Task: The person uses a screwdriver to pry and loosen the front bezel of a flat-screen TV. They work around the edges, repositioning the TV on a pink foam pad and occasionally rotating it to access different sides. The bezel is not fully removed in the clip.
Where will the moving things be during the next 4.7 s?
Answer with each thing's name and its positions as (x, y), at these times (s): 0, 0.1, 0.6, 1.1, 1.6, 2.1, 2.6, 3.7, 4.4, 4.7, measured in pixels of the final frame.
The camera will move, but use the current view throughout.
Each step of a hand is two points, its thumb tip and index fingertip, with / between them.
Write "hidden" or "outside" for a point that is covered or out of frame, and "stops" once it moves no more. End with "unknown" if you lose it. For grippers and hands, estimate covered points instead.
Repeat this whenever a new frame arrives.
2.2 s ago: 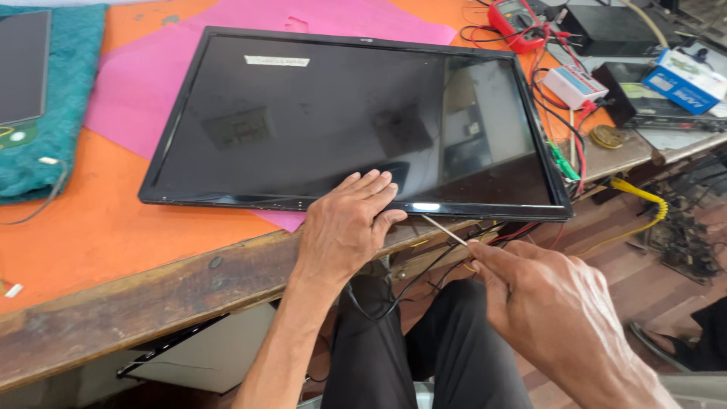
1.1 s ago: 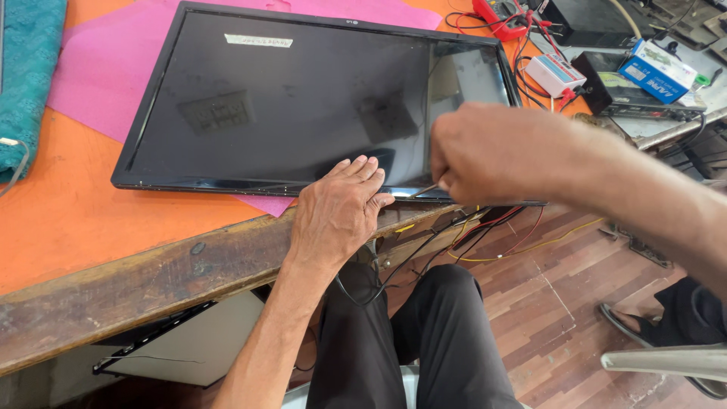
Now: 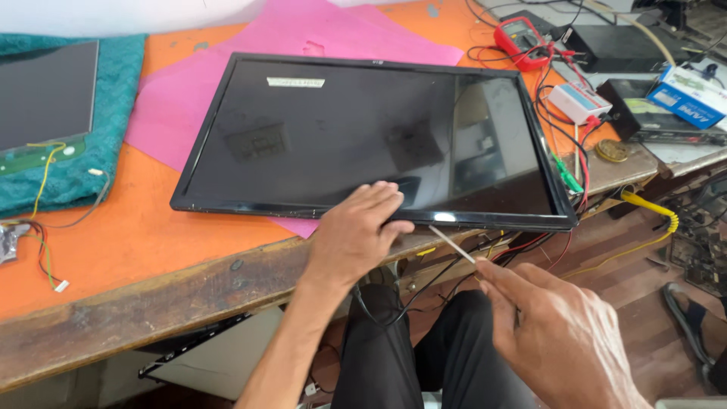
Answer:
black flat-screen TV: (373, 139) (373, 139) (361, 157) (437, 137) stops
green-handled screwdriver: (469, 258) (461, 281) (423, 301) (502, 242) (525, 213) (504, 193) (495, 214) (455, 219) (437, 218) (433, 227)
left hand: (406, 226)/(390, 187) (310, 228)/(286, 191) (180, 223)/(155, 204) (436, 223)/(425, 196) (488, 213)/(467, 184) (479, 209)/(458, 183) (470, 211)/(450, 184) (413, 217)/(399, 191) (407, 212)/(395, 188) (401, 218)/(388, 192)
right hand: (481, 288)/(474, 259) (484, 325)/(476, 286) (444, 332)/(434, 300) (531, 260)/(514, 239) (556, 228)/(541, 219) (525, 183)/(529, 187) (521, 242)/(517, 231) (470, 223)/(464, 215) (467, 238)/(466, 235) (459, 253)/(448, 240)

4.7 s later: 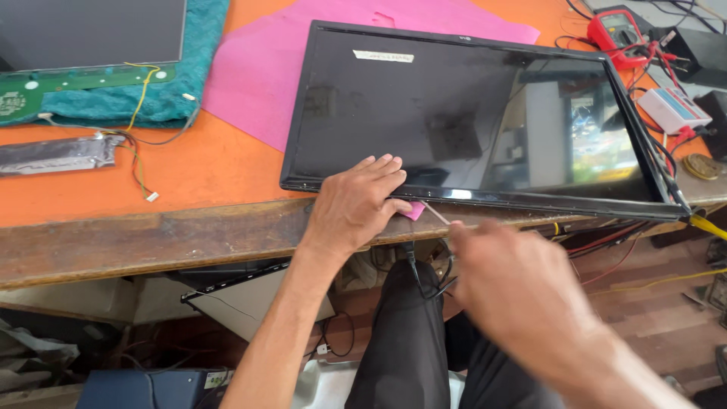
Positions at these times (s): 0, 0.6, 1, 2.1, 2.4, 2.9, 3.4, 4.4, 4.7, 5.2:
black flat-screen TV: (468, 117) (468, 117) (468, 117) (436, 119) (411, 123) (393, 147) (409, 131) (410, 124) stops
green-handled screwdriver: (445, 222) (407, 210) (406, 203) (430, 208) (559, 188) (568, 156) (578, 125) (416, 271) (417, 270) (398, 246)
left hand: (409, 205)/(399, 172) (370, 213)/(334, 145) (373, 211)/(329, 150) (258, 137)/(227, 110) (238, 129)/(231, 146) (260, 209)/(256, 220) (294, 225)/(288, 214) (315, 233)/(349, 242) (305, 228)/(355, 238) (304, 231)/(359, 239)
right hand: (472, 259)/(461, 241) (426, 224)/(422, 212) (427, 199)/(428, 200) (435, 253)/(444, 224) (548, 208)/(559, 199) (563, 177)/(564, 176) (573, 132)/(573, 139) (463, 313)/(435, 276) (475, 317)/(440, 276) (452, 260)/(413, 250)

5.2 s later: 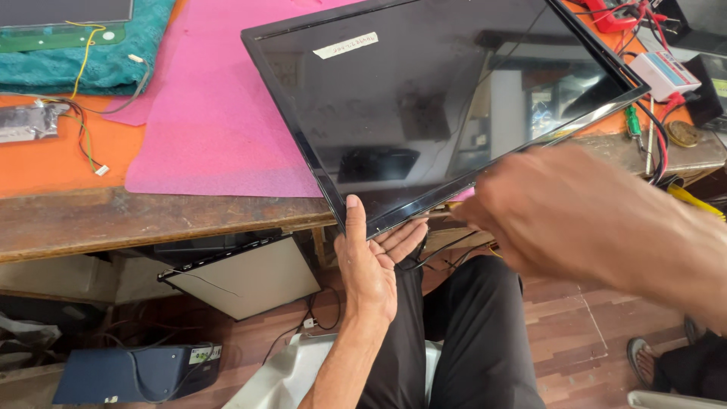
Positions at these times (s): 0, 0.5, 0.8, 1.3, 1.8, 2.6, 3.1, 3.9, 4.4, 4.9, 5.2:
black flat-screen TV: (437, 91) (438, 93) (441, 90) (446, 90) (449, 89) (452, 87) (456, 89) (451, 90) (452, 87) (433, 114) (421, 116)
green-handled screwdriver: (448, 211) (451, 233) (447, 240) (453, 231) (455, 238) (430, 225) (427, 234) (464, 263) (471, 165) (494, 177) (514, 158)
left hand: (348, 198)/(398, 206) (350, 199)/(399, 205) (379, 206)/(406, 205) (416, 215)/(424, 209) (421, 213)/(428, 207) (423, 210)/(433, 204) (427, 210)/(436, 206) (380, 231)/(381, 210) (276, 30)/(243, 15) (266, 40)/(250, 54) (258, 95)/(234, 110)
right hand: (506, 223)/(461, 215) (507, 285)/(471, 233) (488, 300)/(471, 247) (499, 274)/(473, 231) (513, 278)/(482, 243) (484, 231)/(472, 230) (486, 259)/(461, 241) (486, 291)/(488, 254) (459, 189)/(450, 180) (479, 197)/(468, 191) (500, 174)/(495, 169)

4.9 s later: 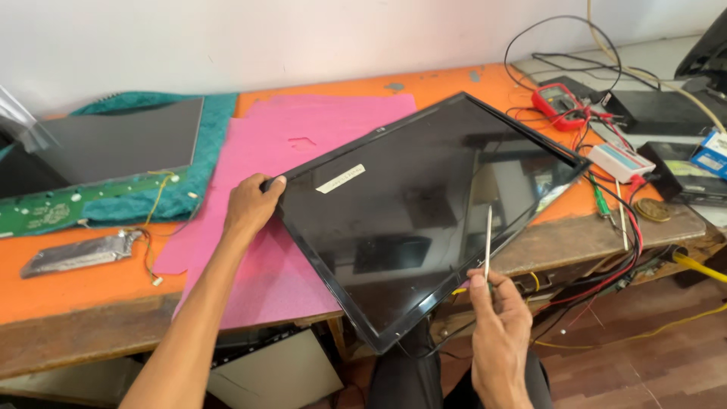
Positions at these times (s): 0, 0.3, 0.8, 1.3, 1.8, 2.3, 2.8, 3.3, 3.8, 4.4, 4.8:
black flat-screen TV: (426, 210) (416, 212) (436, 194) (454, 190) (429, 190) (422, 191) (422, 179) (432, 170) (424, 178) stops
green-handled screwdriver: (487, 259) (503, 241) (530, 197) (538, 201) (527, 204) (523, 202) (513, 166) (517, 154) (583, 233) (570, 274) (561, 263)
silver-wrapped circuit board with wires: (77, 254) (77, 254) (77, 254) (74, 302) (22, 295) (22, 295) (22, 295) (22, 295) hidden hidden hidden
left hand: (291, 170)/(278, 179) (284, 209)/(266, 221) (354, 259)/(316, 234) (168, 291)/(144, 272) (174, 263)/(152, 220) (326, 240)/(303, 223) (375, 249)/(330, 222) (407, 244)/(353, 212) (482, 286)/(478, 246) (502, 261)/(492, 231) (506, 262)/(492, 234)
right hand: (476, 279)/(467, 273) (492, 256)/(490, 251) (524, 213)/(523, 213) (527, 209)/(528, 212) (517, 215)/(518, 219) (515, 210)/(512, 218) (504, 166)/(503, 176) (501, 149)/(497, 157) (579, 244)/(576, 216) (622, 303)/(584, 273) (598, 275)/(598, 269)

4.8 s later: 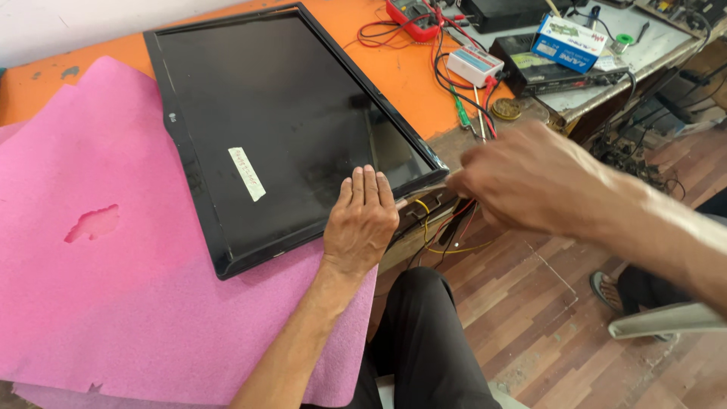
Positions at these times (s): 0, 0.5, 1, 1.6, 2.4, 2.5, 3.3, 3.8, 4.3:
green-handled screwdriver: (441, 186) (423, 193) (436, 210) (423, 207) (410, 199) (397, 197) (411, 204) (399, 190) (408, 204)
left hand: (395, 198)/(375, 172) (399, 199)/(377, 173) (407, 200)/(378, 169) (352, 207)/(344, 181) (360, 210)/(345, 187) (356, 211)/(343, 186) (357, 207)/(345, 182) stops
right hand: (473, 190)/(474, 182) (459, 183)/(467, 176) (468, 250)/(458, 216) (465, 227)/(432, 202) (455, 204)/(459, 184) (443, 187)/(444, 176) (454, 220)/(458, 205) (440, 180)/(438, 172) (448, 230)/(443, 208)

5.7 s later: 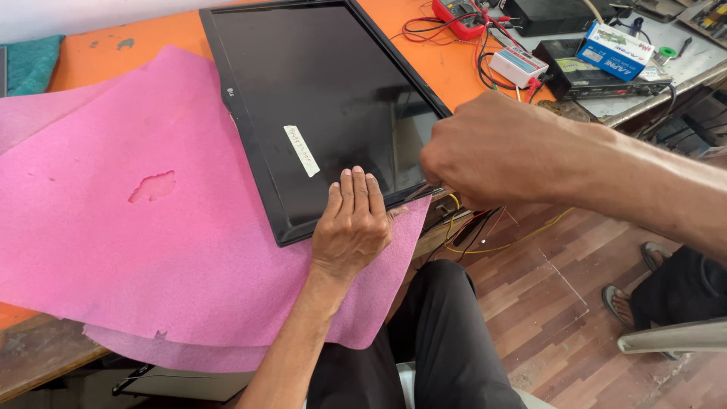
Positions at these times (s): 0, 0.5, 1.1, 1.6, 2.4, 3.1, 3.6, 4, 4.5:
green-handled screwdriver: (423, 190) (417, 185) (425, 204) (439, 216) (429, 217) (399, 198) (391, 199) (391, 202) (410, 223)
left hand: (404, 202)/(365, 176) (374, 199)/(363, 171) (395, 197)/(366, 172) (405, 205)/(365, 172) (381, 209)/(345, 179) (356, 203)/(345, 180) stops
right hand: (469, 181)/(471, 173) (449, 170)/(452, 162) (464, 231)/(468, 214) (475, 261)/(444, 207) (457, 254)/(440, 212) (445, 187)/(425, 178) (426, 183)/(430, 169) (432, 189)/(435, 181) (451, 269)/(429, 224)

